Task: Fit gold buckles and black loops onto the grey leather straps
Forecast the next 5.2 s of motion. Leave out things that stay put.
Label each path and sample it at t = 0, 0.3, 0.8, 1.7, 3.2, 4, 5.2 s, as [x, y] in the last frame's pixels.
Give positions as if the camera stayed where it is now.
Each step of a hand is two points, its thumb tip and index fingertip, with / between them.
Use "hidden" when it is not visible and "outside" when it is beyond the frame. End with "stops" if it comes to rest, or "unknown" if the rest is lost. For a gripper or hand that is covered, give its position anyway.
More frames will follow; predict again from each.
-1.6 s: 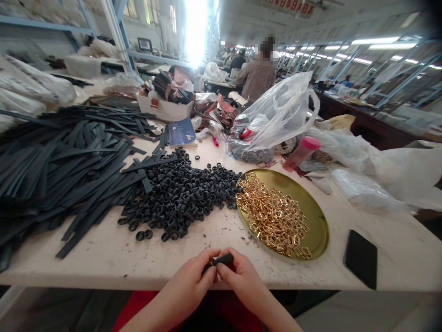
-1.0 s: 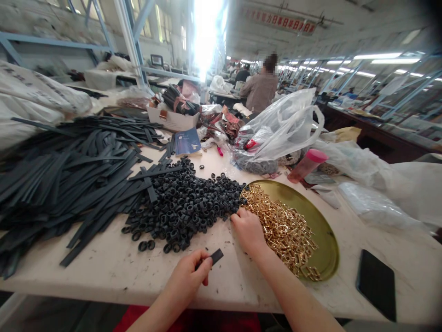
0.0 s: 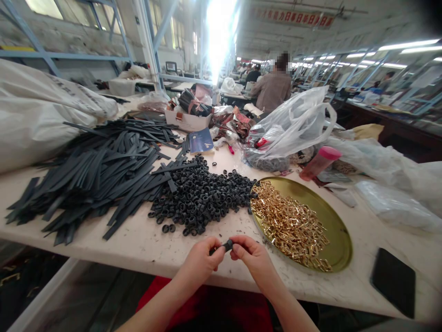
grey leather strap with gold buckle: [220, 249] [219, 252] [221, 270] [229, 273] [223, 255] [223, 242] [223, 242]
black loop: [229, 244] [229, 246] [229, 271] [233, 270] [231, 253] [241, 241] [241, 241]
grey leather strap: hidden hidden hidden hidden hidden [151, 196] [208, 270]
left hand: [226, 249]/[224, 260] [221, 255]/[226, 245] [224, 269]/[222, 264] [234, 278]/[233, 275] [216, 249]/[213, 251] [162, 197]/[159, 194] [218, 245]/[222, 236]
right hand: [233, 246]/[230, 242] [229, 248]/[229, 247] [231, 264]/[225, 266] [237, 263]/[235, 266] [234, 249]/[233, 246] [242, 246]/[240, 234] [236, 219]/[236, 220]

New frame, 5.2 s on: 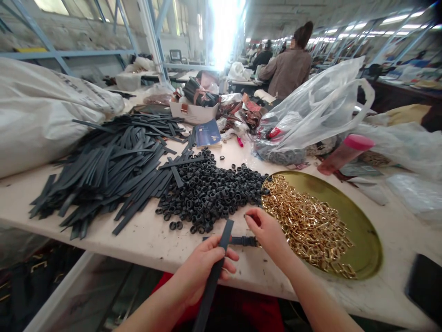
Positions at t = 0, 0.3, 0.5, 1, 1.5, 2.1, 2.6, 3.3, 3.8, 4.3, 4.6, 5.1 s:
grey leather strap: [215, 275] [204, 230] [203, 239] [197, 275] [219, 302] [235, 287] [236, 255] [233, 258] [233, 276] [234, 280] [232, 277] [233, 288]
black loop: [247, 217] [247, 252] [245, 264] [257, 261] [254, 257] [237, 286] [238, 255] hidden hidden hidden hidden hidden
gold buckle: hidden hidden hidden hidden hidden hidden [278, 226] [249, 261] [248, 280] [246, 266] [236, 273] [236, 286]
left hand: [226, 248]/[230, 237] [202, 218]/[198, 208] [207, 236]/[211, 229] [231, 280]/[238, 265] [235, 281]/[237, 277] [235, 293]/[233, 307] [241, 259]/[244, 263] [247, 260]/[242, 265] [243, 280]/[243, 282] [233, 284]/[229, 300] [236, 283]/[235, 294] [242, 291]/[238, 301]
right hand: [246, 219]/[245, 218] [250, 251]/[248, 251] [250, 260]/[243, 250] [260, 257]/[254, 248] [259, 257]/[255, 250] [243, 285]/[243, 277] [275, 231]/[272, 233] [253, 259]/[255, 265] [247, 289]/[242, 268] [250, 266]/[248, 260] [242, 269]/[238, 267] [250, 274]/[245, 286]

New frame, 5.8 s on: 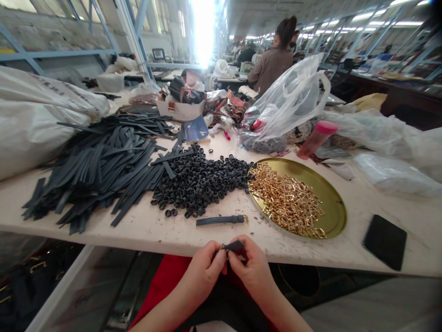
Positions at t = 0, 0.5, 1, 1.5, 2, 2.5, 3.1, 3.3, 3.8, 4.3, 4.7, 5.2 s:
grey leather strap: [221, 252] [222, 238] [220, 226] [213, 221] [216, 236] [219, 243] [217, 239] [219, 246] [223, 247] [222, 249] [223, 247] [224, 257]
black loop: hidden hidden hidden hidden hidden hidden hidden [221, 246] [228, 246] [226, 250] [226, 249] [227, 256]
gold buckle: [224, 251] [223, 239] [221, 227] hidden hidden hidden [219, 238] [228, 242] [244, 244] [240, 246] [240, 242] [240, 236]
black loop: hidden hidden hidden [238, 196] [231, 227] [227, 239] [227, 239] [230, 248] [235, 246] hidden hidden hidden
left hand: [227, 251]/[225, 267] [232, 241]/[221, 247] [225, 224]/[226, 221] [218, 218]/[218, 228] [223, 236]/[223, 248] [223, 241]/[225, 251] [220, 238]/[217, 235] [223, 246]/[218, 248] [230, 256]/[230, 254] [226, 256]/[230, 253] [225, 254]/[229, 250] [227, 260]/[227, 267]
right hand: [229, 251]/[232, 253] [228, 236]/[234, 240] [231, 216]/[230, 222] [240, 196]/[238, 201] [233, 224]/[227, 226] [229, 234]/[220, 233] [232, 229]/[227, 235] [230, 242]/[226, 247] [233, 240]/[235, 238] [232, 247]/[232, 248] [229, 242]/[233, 243] [233, 252]/[232, 253]

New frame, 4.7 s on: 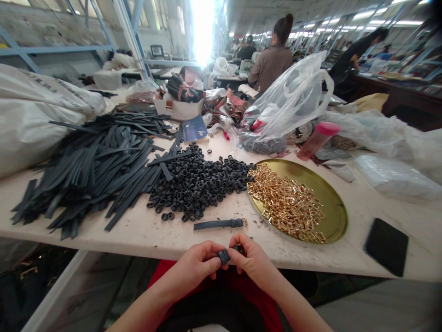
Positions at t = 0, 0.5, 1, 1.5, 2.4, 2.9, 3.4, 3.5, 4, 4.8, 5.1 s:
grey leather strap: [221, 255] [222, 265] [222, 266] [222, 235] [218, 228] stops
black loop: [224, 256] [225, 264] [225, 265] hidden hidden hidden [232, 227] stops
gold buckle: [239, 248] [239, 242] [239, 237] [239, 232] hidden hidden [243, 226] stops
grey leather strap: hidden hidden hidden hidden [187, 231] [202, 270] [201, 247] [200, 251] [198, 262] [210, 275] hidden
black loop: hidden hidden hidden hidden hidden hidden hidden hidden [232, 199] [244, 201] [246, 217]
left hand: [223, 264]/[227, 259] [225, 270]/[225, 278] [218, 274]/[218, 288] [219, 235]/[219, 231] [178, 233]/[177, 230] [214, 248]/[224, 247] [211, 233]/[219, 225] [211, 236]/[219, 225] [206, 245]/[210, 228] [205, 265]/[219, 266] [231, 272]/[228, 257]
right hand: [227, 250]/[231, 251] [231, 261]/[230, 262] [233, 268]/[229, 264] [231, 235]/[231, 228] [224, 247]/[218, 245] [227, 214]/[226, 221] [234, 195]/[230, 192] [234, 197]/[229, 192] [232, 200]/[233, 199] [245, 203]/[241, 202] [245, 220]/[244, 217]

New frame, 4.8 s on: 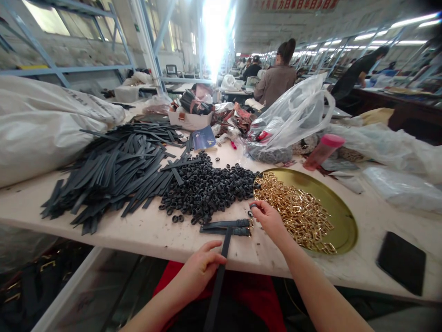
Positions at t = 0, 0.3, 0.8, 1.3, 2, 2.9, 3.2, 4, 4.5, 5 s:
black loop: [253, 206] [254, 221] [294, 267] [292, 300] outside outside outside [275, 316] [245, 307] [276, 295]
left hand: [215, 264]/[228, 267] [240, 275]/[236, 260] [239, 293]/[241, 290] [245, 294]/[247, 283] [232, 321]/[229, 320] [238, 310]/[239, 296] [224, 326]/[220, 319] outside [199, 317]/[202, 316] [205, 282]/[208, 279]
right hand: [254, 208]/[249, 207] [254, 223]/[252, 221] [293, 272]/[290, 266] [291, 306]/[285, 297] outside/[297, 329] outside outside [273, 321]/[274, 319] [246, 308]/[245, 309] [275, 303]/[274, 296]

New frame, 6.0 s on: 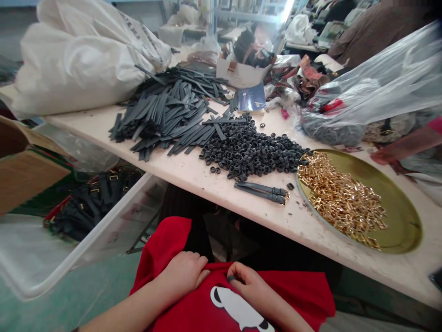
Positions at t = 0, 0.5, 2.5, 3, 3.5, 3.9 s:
black loop: [232, 279] [226, 278] hidden hidden hidden [245, 220]
grey leather strap: hidden hidden hidden [141, 150] [181, 196] [220, 232]
left hand: [207, 273]/[204, 270] [196, 271]/[197, 270] [130, 154]/[132, 153] [133, 145]/[137, 148] [161, 203]/[162, 216] [227, 227]/[227, 236]
right hand: [230, 283]/[231, 284] [222, 278]/[225, 281] unknown

